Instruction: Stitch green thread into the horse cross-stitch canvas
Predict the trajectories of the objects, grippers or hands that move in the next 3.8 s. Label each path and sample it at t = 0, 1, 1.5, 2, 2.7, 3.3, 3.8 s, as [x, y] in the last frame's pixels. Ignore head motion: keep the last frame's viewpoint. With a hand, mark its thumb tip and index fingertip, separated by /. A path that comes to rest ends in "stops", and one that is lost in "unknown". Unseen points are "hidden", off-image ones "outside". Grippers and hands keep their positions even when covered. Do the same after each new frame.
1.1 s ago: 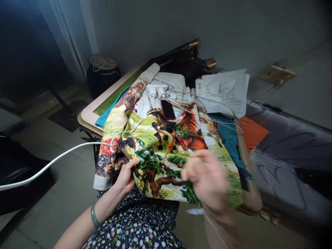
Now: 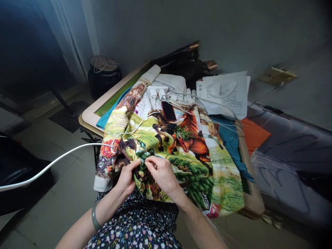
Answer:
needle with green thread: [145, 161] [145, 161] [157, 147] [188, 164] [145, 161] stops
right hand: [147, 161]/[143, 163] [147, 160]/[144, 163] [159, 150]/[155, 155] [204, 150]/[196, 148] [149, 163]/[142, 162] stops

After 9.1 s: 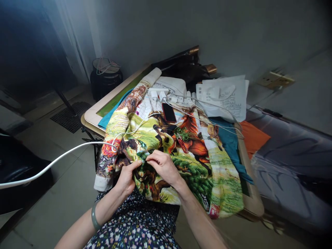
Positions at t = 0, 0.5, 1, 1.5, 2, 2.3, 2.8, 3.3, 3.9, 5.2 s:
horse cross-stitch canvas: [165, 148] [165, 148] [165, 147] [165, 151] [170, 155] [168, 153] [166, 145] [169, 145] [166, 149] [166, 145]
needle with green thread: [146, 160] [145, 160] [139, 156] [175, 170] [241, 197] [159, 167] [153, 164] [160, 166] [145, 170] [144, 170]
left hand: [143, 161]/[142, 158] [144, 161]/[142, 158] [143, 164]/[140, 160] [141, 160]/[141, 157] [142, 163]/[143, 159] [141, 164]/[142, 162] [146, 165]/[145, 162] [147, 166]/[146, 163] [138, 162]/[138, 161] [143, 162]/[143, 162]
right hand: [148, 160]/[145, 163] [147, 159]/[144, 162] [142, 156]/[140, 158] unknown

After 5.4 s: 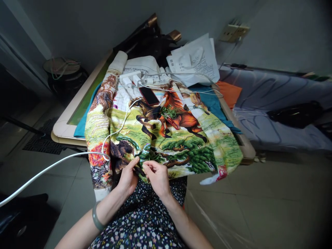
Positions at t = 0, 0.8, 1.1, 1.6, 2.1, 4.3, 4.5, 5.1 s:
needle with green thread: [143, 165] [141, 164] [140, 165] [140, 165] [140, 165] [253, 154] [157, 154] [136, 137]
left hand: [139, 157]/[139, 157] [139, 157]/[139, 158] [140, 156]/[139, 158] [139, 157]/[138, 158] [139, 157]/[137, 158] [138, 159]/[138, 157] [138, 158]/[140, 157] [142, 170]/[141, 165]
right hand: [144, 164]/[141, 166] [143, 163]/[140, 166] [142, 164]/[139, 165] [142, 165]/[140, 166] [142, 164]/[139, 166] [258, 149]/[258, 159] [169, 149]/[166, 152] [141, 137]/[141, 140]

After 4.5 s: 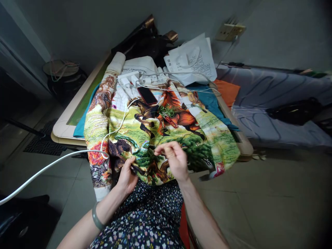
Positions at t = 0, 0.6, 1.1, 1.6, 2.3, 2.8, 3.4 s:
needle with green thread: [155, 151] [135, 135] stops
left hand: [136, 156]/[138, 155] [141, 167]/[140, 163] [140, 172]/[141, 164] stops
right hand: [166, 146]/[163, 149] [139, 135]/[139, 138] stops

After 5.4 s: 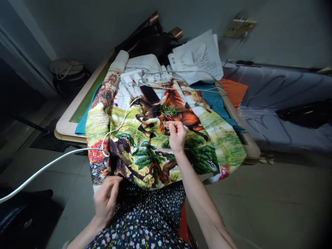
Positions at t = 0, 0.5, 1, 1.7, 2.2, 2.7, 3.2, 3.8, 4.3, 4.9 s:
horse cross-stitch canvas: [156, 129] [156, 130] [154, 130] [155, 133] [153, 133] [151, 135] [151, 137] stops
needle with green thread: [167, 124] [169, 123] [167, 126] [167, 126] [167, 127] [166, 127] [167, 127] [167, 127] [167, 127] [165, 131]
left hand: [120, 183]/[120, 181] [98, 158]/[88, 149] [79, 157]/[59, 147] [128, 181]/[128, 174] [124, 170]/[124, 166] [120, 186]/[120, 175] [121, 198]/[123, 190] stops
right hand: [170, 124]/[167, 125] [168, 125]/[167, 125] [168, 126]/[167, 128] [168, 126]/[167, 129] [169, 127]/[167, 129] [168, 128]/[167, 129] [168, 127]/[167, 129] [168, 127]/[167, 129] [168, 127]/[167, 130] [167, 129]/[161, 131]

